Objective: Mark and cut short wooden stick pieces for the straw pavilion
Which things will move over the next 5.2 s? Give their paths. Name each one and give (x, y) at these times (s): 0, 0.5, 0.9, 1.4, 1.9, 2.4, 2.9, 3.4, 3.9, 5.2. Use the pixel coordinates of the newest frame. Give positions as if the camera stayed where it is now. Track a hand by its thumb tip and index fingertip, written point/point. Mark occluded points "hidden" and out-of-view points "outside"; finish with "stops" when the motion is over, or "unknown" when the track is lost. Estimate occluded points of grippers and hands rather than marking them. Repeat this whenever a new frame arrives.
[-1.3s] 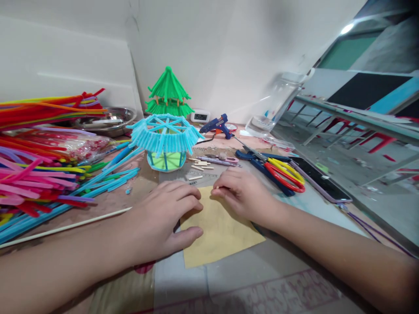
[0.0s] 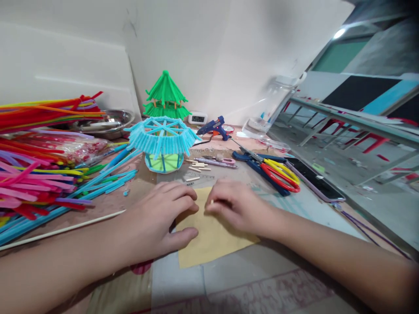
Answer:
short wooden stick piece: (211, 202) (220, 179) (218, 179) (212, 189) (219, 182) (214, 188) (217, 189) (215, 192) (217, 192) (218, 195)
left hand: (194, 230)/(195, 214) (194, 226)/(197, 212) (193, 227)/(197, 213) (194, 227)/(197, 211) (194, 226)/(197, 211) (195, 228)/(196, 211) (196, 227)/(203, 210) (195, 227)/(202, 211) (193, 228)/(201, 211) (193, 225)/(202, 208)
right hand: (208, 200)/(211, 205) (221, 171)/(217, 179) (216, 180)/(208, 180) (210, 191)/(211, 194) (213, 186)/(211, 186) (212, 191)/(215, 194) (213, 192)/(215, 196) (212, 199)/(213, 203) (213, 198)/(215, 203) (221, 187)/(220, 193)

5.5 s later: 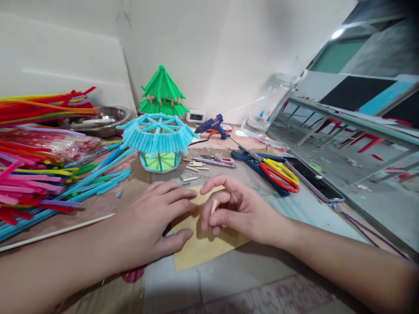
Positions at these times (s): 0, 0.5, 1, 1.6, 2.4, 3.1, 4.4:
short wooden stick piece: (213, 208) (216, 196) (217, 187) (208, 206) (205, 218) (209, 210) (195, 210)
left hand: (189, 231)/(198, 217) (188, 231)/(199, 211) (186, 233)/(199, 213) (188, 234)/(197, 216) (189, 235)/(198, 218) (188, 234)/(200, 215) (194, 218)/(192, 213)
right hand: (206, 218)/(204, 195) (209, 205)/(199, 203) (211, 187)/(211, 193) (205, 211)/(206, 215) (206, 208)/(206, 216) (209, 203)/(208, 212) (197, 208)/(202, 208)

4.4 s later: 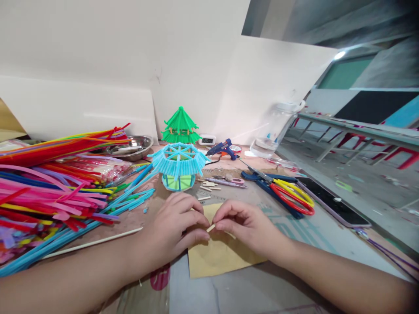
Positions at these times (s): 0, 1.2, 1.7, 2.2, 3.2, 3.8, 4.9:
short wooden stick piece: (211, 228) (212, 230) (212, 231) (211, 232) (221, 211) (222, 211) (224, 219)
left hand: (210, 235)/(207, 230) (207, 232)/(209, 236) (206, 231)/(209, 236) (206, 232)/(207, 239) (206, 232)/(206, 225) (206, 240)/(208, 229) (206, 241)/(211, 230)
right hand: (212, 226)/(216, 226) (212, 226)/(211, 230) (212, 227)/(212, 231) (212, 228)/(211, 233) (223, 201)/(223, 204) (219, 213)/(220, 218) (220, 228)/(222, 236)

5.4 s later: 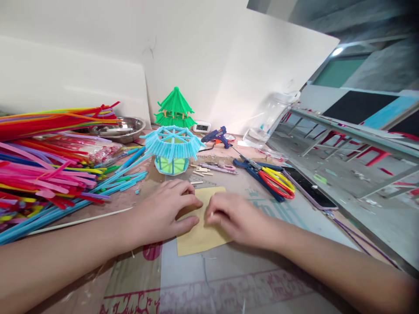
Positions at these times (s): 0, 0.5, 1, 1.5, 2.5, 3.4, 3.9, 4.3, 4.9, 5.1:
yellow sandpaper sheet: (206, 225) (208, 221) (205, 220) (211, 217) (211, 216) (211, 217) (211, 217) (210, 221) (205, 221) (205, 221)
short wooden stick piece: (212, 214) (215, 189) (199, 203) (228, 170) (225, 166) stops
short wooden stick piece: (197, 182) (197, 182) (197, 182) (197, 182) (197, 182) (195, 182) (215, 177) (207, 193) (205, 199) (206, 199)
left hand: (197, 218)/(202, 209) (197, 217)/(203, 206) (200, 206)/(198, 207) (198, 221)/(204, 209) (197, 219)/(204, 209) (198, 222)/(203, 209) (197, 221)/(205, 208) (199, 210)/(205, 202) (197, 204)/(199, 207) (197, 205)/(200, 207)
right hand: (210, 213)/(211, 218) (219, 190)/(216, 185) (207, 202)/(201, 206) (235, 168)/(233, 171) (231, 166)/(230, 170) (200, 181)/(199, 184) (212, 180)/(214, 182) (212, 187)/(210, 191) (205, 198)/(203, 201) (204, 197)/(205, 202)

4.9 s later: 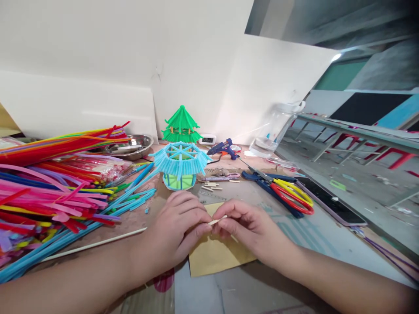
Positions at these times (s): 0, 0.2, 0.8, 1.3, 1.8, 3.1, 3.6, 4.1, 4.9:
yellow sandpaper sheet: (219, 244) (219, 244) (219, 244) (219, 241) (213, 243) (221, 255) (236, 261) (240, 265) (243, 270)
short wooden stick piece: (217, 221) (219, 221) (216, 225) (229, 201) (226, 247) (219, 213) (224, 199) (219, 210) hidden
left hand: (209, 226)/(211, 229) (209, 227)/(212, 229) (212, 229)/(209, 232) (204, 233)/(208, 224) (199, 223)/(206, 226) (209, 244)/(215, 238) (217, 267)/(226, 244) (214, 267)/(222, 249) (215, 270)/(219, 249)
right hand: (217, 220)/(215, 223) (216, 219)/(217, 223) (214, 223)/(213, 224) (231, 193)/(230, 198) (223, 227)/(226, 242) (223, 210)/(221, 216) (226, 198)/(222, 199) (214, 211)/(215, 215) (213, 215)/(212, 222)

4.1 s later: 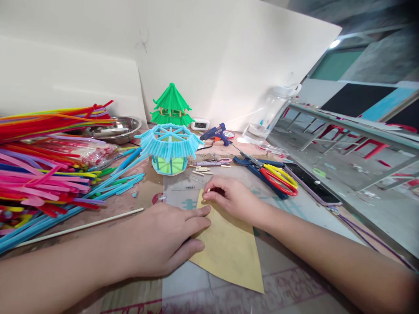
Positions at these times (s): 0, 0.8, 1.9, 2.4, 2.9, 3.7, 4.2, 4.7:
right hand: (204, 194)/(204, 198) (202, 198)/(202, 204) (208, 188)/(206, 193) (217, 187)/(206, 183) (214, 183)/(210, 179) (208, 194)/(209, 196) (204, 197)/(207, 202) (202, 197)/(206, 202)

